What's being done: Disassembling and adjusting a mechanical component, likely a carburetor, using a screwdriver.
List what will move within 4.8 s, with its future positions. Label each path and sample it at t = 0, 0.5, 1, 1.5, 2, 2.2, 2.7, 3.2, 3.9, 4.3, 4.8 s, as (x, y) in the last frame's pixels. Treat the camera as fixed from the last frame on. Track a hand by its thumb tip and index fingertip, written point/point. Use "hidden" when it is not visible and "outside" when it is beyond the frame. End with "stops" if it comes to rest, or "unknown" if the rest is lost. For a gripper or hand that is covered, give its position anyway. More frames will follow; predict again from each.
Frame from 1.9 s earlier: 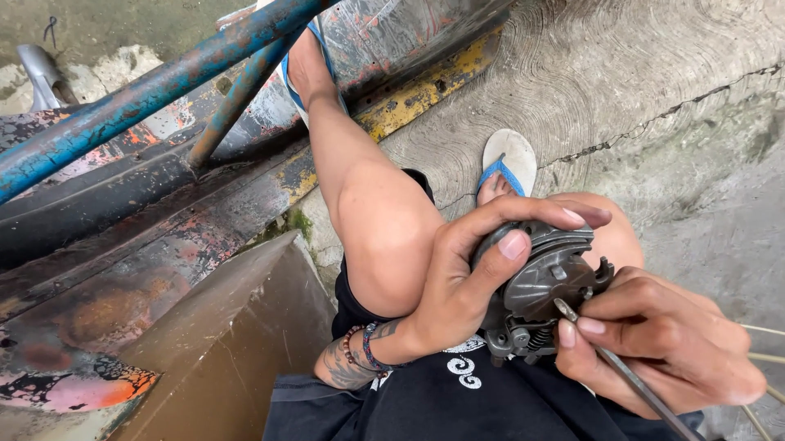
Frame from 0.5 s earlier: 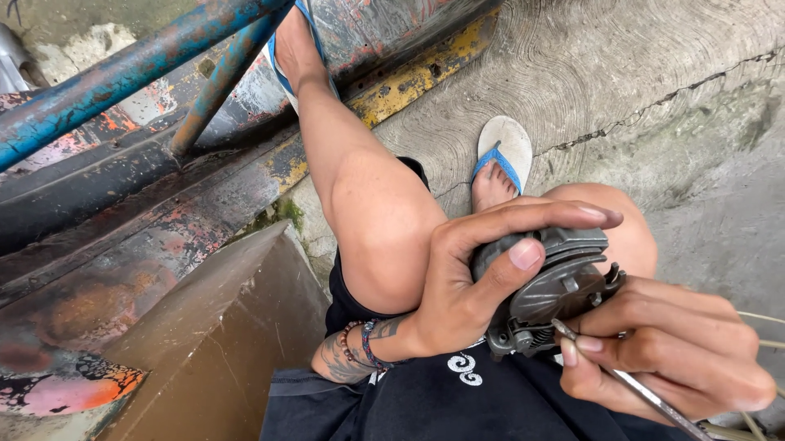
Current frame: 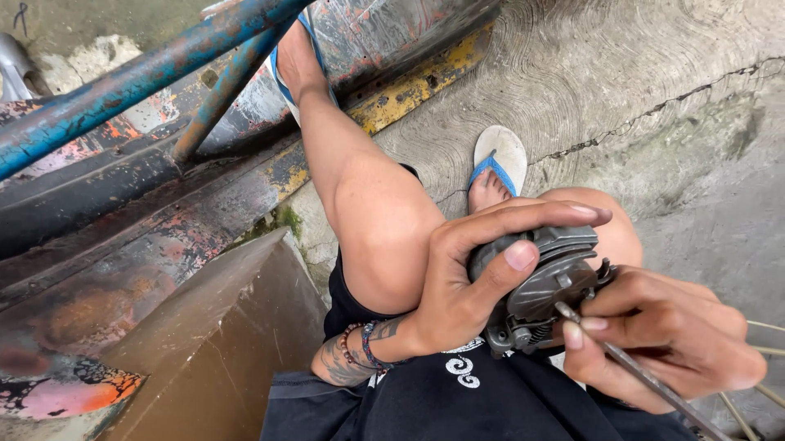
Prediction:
left hand: (533, 251)/(582, 223) (532, 258)/(580, 229) (534, 249)/(583, 220) (532, 239)/(584, 210) (536, 252)/(584, 220) (538, 252)/(584, 219) (529, 244)/(579, 216) (536, 242)/(579, 223) (536, 239)/(582, 218) (530, 233)/(580, 212) (528, 234)/(577, 211)
right hand: (565, 329)/(611, 345) (559, 336)/(601, 351) (555, 335)/(607, 361) (560, 327)/(607, 342) (561, 328)/(605, 343) (565, 329)/(609, 341) (548, 332)/(605, 355) (558, 324)/(603, 345) (558, 334)/(610, 354) (557, 327)/(596, 338) (552, 333)/(600, 349)

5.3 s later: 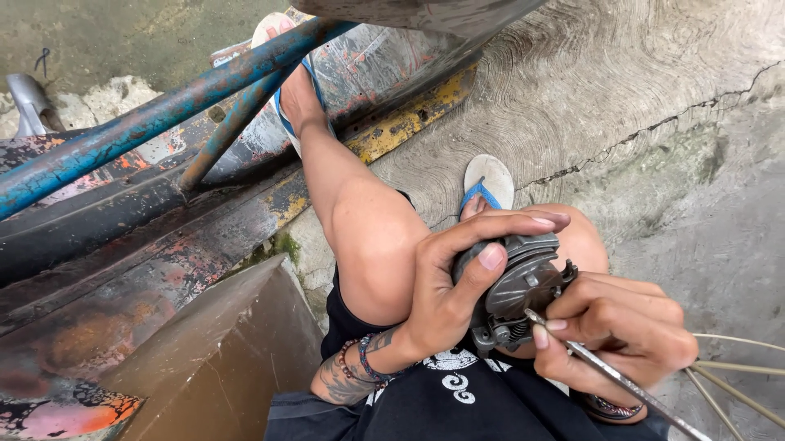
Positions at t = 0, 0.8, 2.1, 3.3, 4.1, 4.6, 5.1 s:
thin metal screwdriver-like tool: (616, 376) (625, 377) (613, 379) (673, 339) (665, 346) stops
left hand: (500, 252)/(544, 230) (500, 253)/(546, 227) (494, 249)/(542, 221) (541, 287)/(551, 240) (546, 291)/(562, 240) stops
right hand: (538, 340)/(571, 346) (539, 342)/(576, 352) (530, 349)/(567, 356) (588, 324)/(602, 308) (578, 326)/(604, 326) stops

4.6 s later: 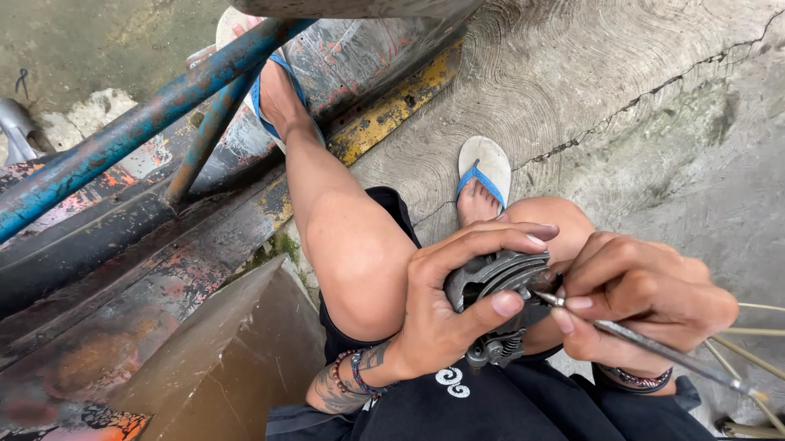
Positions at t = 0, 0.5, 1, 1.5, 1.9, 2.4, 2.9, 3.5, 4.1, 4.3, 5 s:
thin metal screwdriver-like tool: (650, 345) (654, 348) (651, 346) (652, 352) (651, 347) (647, 352) (649, 343) (677, 334) (644, 366) (642, 357) (637, 367)
left hand: (519, 304)/(535, 250) (519, 300)/(538, 246) (523, 305)/(539, 247) (521, 304)/(540, 246) (523, 303)/(540, 245) (522, 307)/(540, 246) (522, 303)/(537, 241) (510, 297)/(527, 241) (496, 296)/(520, 248) (499, 295)/(519, 247) (505, 295)/(521, 250)
right hand: (562, 318)/(593, 322) (562, 325)/(592, 326) (560, 316)/(601, 325) (561, 328)/(594, 329) (559, 315)/(597, 325) (561, 323)/(590, 328) (556, 305)/(602, 324) (620, 295)/(652, 297) (564, 330)/(598, 332) (561, 314)/(596, 322) (547, 324)/(584, 333)

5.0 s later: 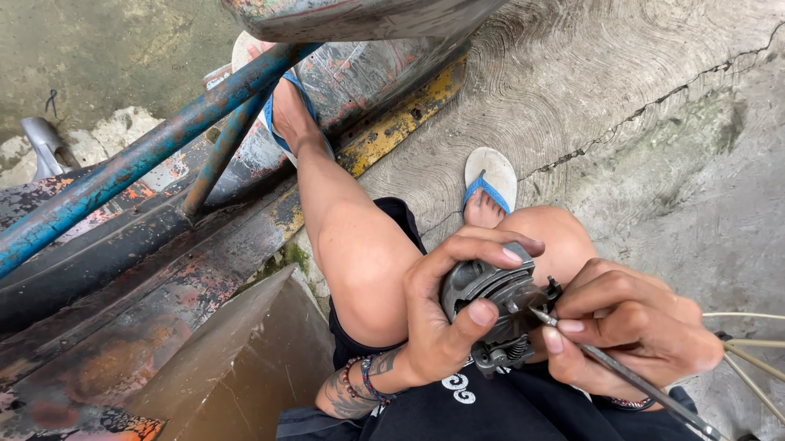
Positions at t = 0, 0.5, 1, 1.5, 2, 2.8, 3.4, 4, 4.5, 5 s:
dark metal mechanism with spring: (498, 305) (497, 305) (495, 304) (496, 306) (495, 304) (500, 304) (505, 353) (493, 346) (492, 337) (496, 349)
thin metal screwdriver-like tool: (630, 377) (631, 371) (622, 379) (617, 380) (617, 378) (680, 362) (646, 401) (621, 370) (641, 373) (667, 411)
left hand: (493, 305)/(512, 263) (494, 312)/(513, 264) (494, 308)/(510, 264) (475, 294)/(512, 265) (476, 291)/(513, 265) (442, 269)/(484, 244) (497, 420)/(466, 303) (479, 397)/(458, 300) (455, 371)/(450, 278) (453, 398)/(484, 326)
right hand: (544, 334)/(579, 343) (554, 325)/(593, 343) (538, 336)/(581, 352) (537, 337)/(578, 350) (543, 331)/(584, 354) (656, 309)/(687, 310) (576, 361)/(598, 351) (554, 305)/(583, 320) (580, 329)/(611, 324) (564, 371)/(608, 354)

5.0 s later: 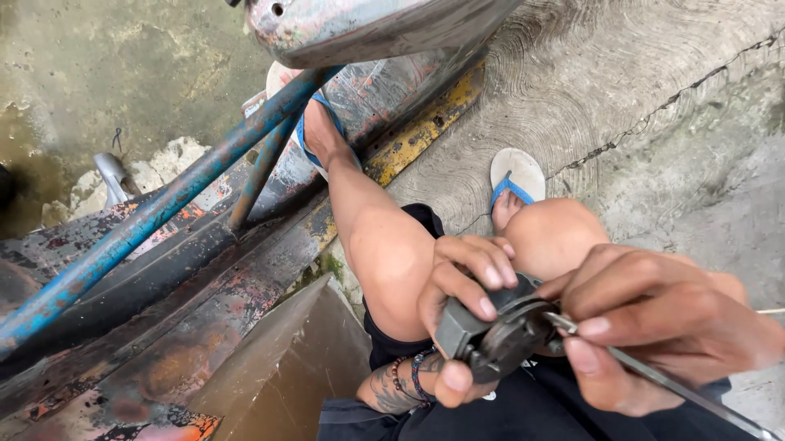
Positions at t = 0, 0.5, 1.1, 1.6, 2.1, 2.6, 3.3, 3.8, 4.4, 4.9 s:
dark metal mechanism with spring: (500, 330) (491, 330) (489, 326) (487, 313) (484, 319) (481, 320) (476, 314) (488, 319) stops
thin metal screwdriver-like tool: (662, 381) (623, 378) (612, 370) (623, 374) (605, 372) (599, 380) (626, 370) (616, 378) (619, 370) (618, 371)
left hand: (462, 374)/(489, 309) (487, 390)/(478, 312) (478, 376)/(473, 305) (448, 353)/(460, 293) (458, 360)/(463, 300) (461, 368)/(462, 303) (460, 384)/(451, 311) (489, 400)/(460, 315) (486, 381)/(458, 309) (486, 394)/(463, 318)
right hand: (567, 349)/(603, 330) (552, 353)/(590, 350) (545, 330)/(597, 351) (551, 345)/(579, 335) (535, 345)/(587, 359) (529, 355)/(570, 362) (568, 345)/(601, 326) (537, 365)/(563, 365) (539, 339)/(575, 346) (541, 340)/(580, 349)

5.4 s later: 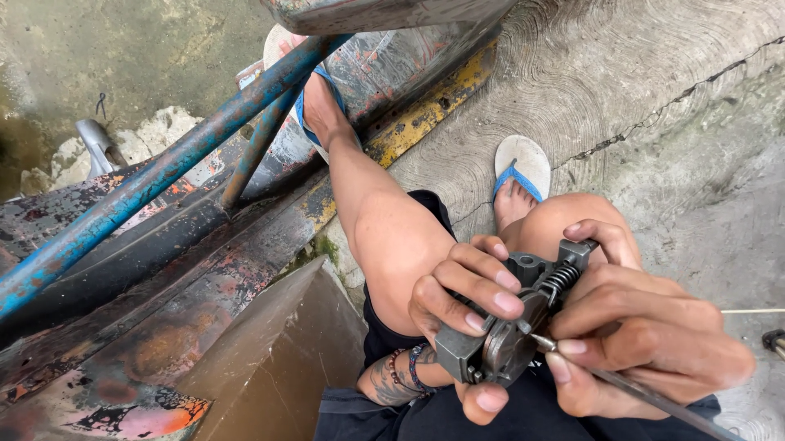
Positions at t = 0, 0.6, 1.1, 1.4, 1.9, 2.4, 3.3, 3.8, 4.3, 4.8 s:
dark metal mechanism with spring: (509, 318) (518, 330) (505, 313) (504, 315) (514, 308) (523, 309) stops
thin metal screwdriver-like tool: (638, 391) (657, 377) (669, 382) (641, 389) (654, 388) (667, 374) (645, 387) (634, 389) (671, 372) (651, 389)
left hand: (498, 402)/(478, 320) (511, 411)/(489, 341) (470, 360)/(466, 289) (474, 375)/(466, 279) (514, 409)/(467, 290) (559, 426)/(539, 306) (571, 387)/(554, 301) (572, 376)/(545, 302) (570, 416)/(547, 296) (570, 419)/(527, 301)
right hand: (549, 372)/(587, 378) (589, 347)/(622, 353) (579, 359)/(610, 348) (542, 354)/(580, 355) (582, 361)/(608, 355) (581, 348)/(609, 335) (567, 377)/(598, 381) (560, 375)/(587, 370) (600, 371)/(616, 348) (566, 378)/(592, 378)

